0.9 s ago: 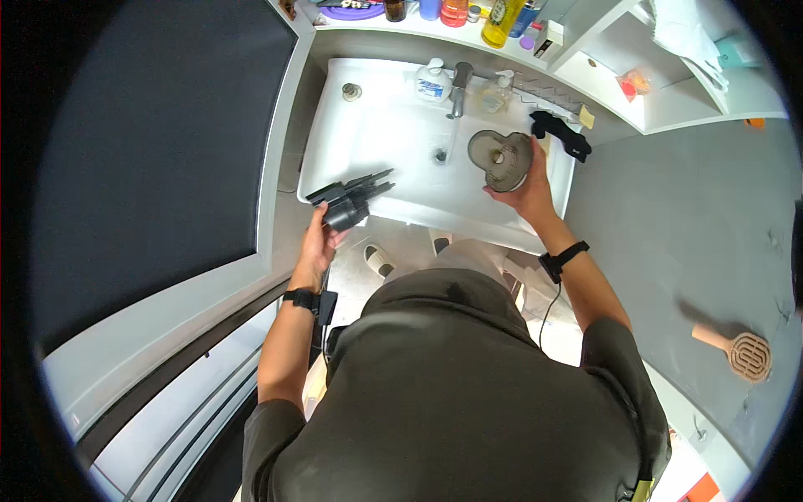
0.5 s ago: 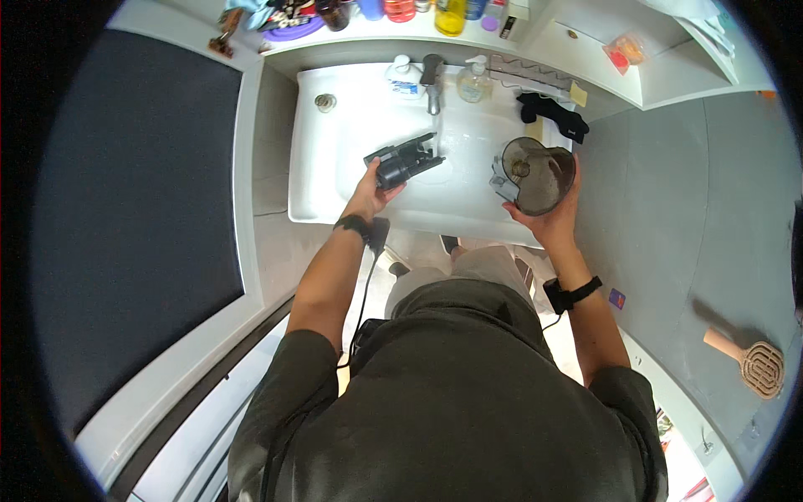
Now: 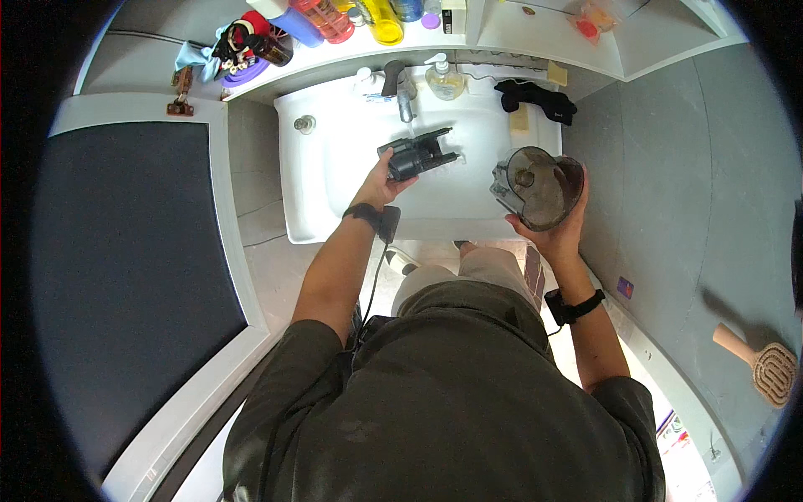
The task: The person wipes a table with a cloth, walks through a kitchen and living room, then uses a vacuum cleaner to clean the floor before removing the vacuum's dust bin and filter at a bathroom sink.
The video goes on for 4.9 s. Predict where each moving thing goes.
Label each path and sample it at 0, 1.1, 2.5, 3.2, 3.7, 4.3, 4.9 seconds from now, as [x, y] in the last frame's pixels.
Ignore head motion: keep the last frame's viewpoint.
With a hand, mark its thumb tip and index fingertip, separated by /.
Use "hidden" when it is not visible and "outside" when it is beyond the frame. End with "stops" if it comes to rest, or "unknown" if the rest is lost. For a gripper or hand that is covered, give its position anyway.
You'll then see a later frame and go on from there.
clear grey dust bin: [540, 188] [525, 195] [526, 198] [529, 196] [562, 182] [528, 191] [415, 141]
black vacuum filter insert with lid: [417, 153] [401, 152] [403, 149] [393, 146] [397, 148] [407, 144] [382, 174]
left hand: [390, 148]/[400, 160] [388, 140]/[398, 150] [394, 160]/[381, 148] [388, 164]/[373, 150] [378, 151]/[388, 158] [386, 143]/[398, 152] [385, 195]/[362, 173]
right hand: [509, 219]/[580, 168] [494, 229]/[567, 174] [497, 230]/[567, 177] [501, 227]/[571, 179] [537, 207]/[611, 177] [503, 222]/[574, 174] [409, 195]/[441, 93]

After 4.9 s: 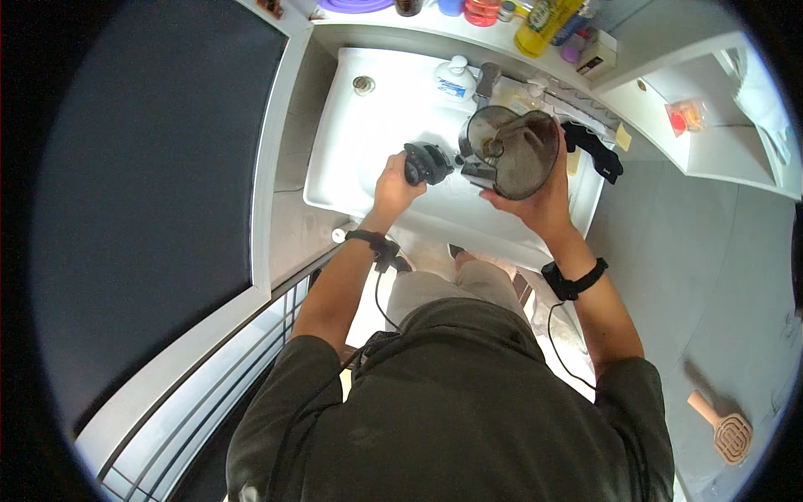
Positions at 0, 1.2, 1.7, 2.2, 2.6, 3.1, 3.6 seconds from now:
clear grey dust bin: [511, 152] [474, 169] [475, 163] [533, 203] [533, 200] [515, 224] [431, 201]
black vacuum filter insert with lid: [428, 163] [421, 168] [450, 155] [539, 186] [544, 182] [487, 210] [432, 193]
left hand: [424, 185]/[407, 155] [407, 202]/[415, 136] [448, 198]/[458, 126] [453, 118]/[485, 97] [460, 144]/[492, 112] [450, 204]/[477, 212] [428, 190]/[405, 182]
right hand: [483, 200]/[552, 120] [467, 199]/[468, 132] [469, 201]/[482, 131] [508, 220]/[557, 179] [507, 219]/[567, 185] [493, 227]/[519, 174] [521, 363]/[570, 334]

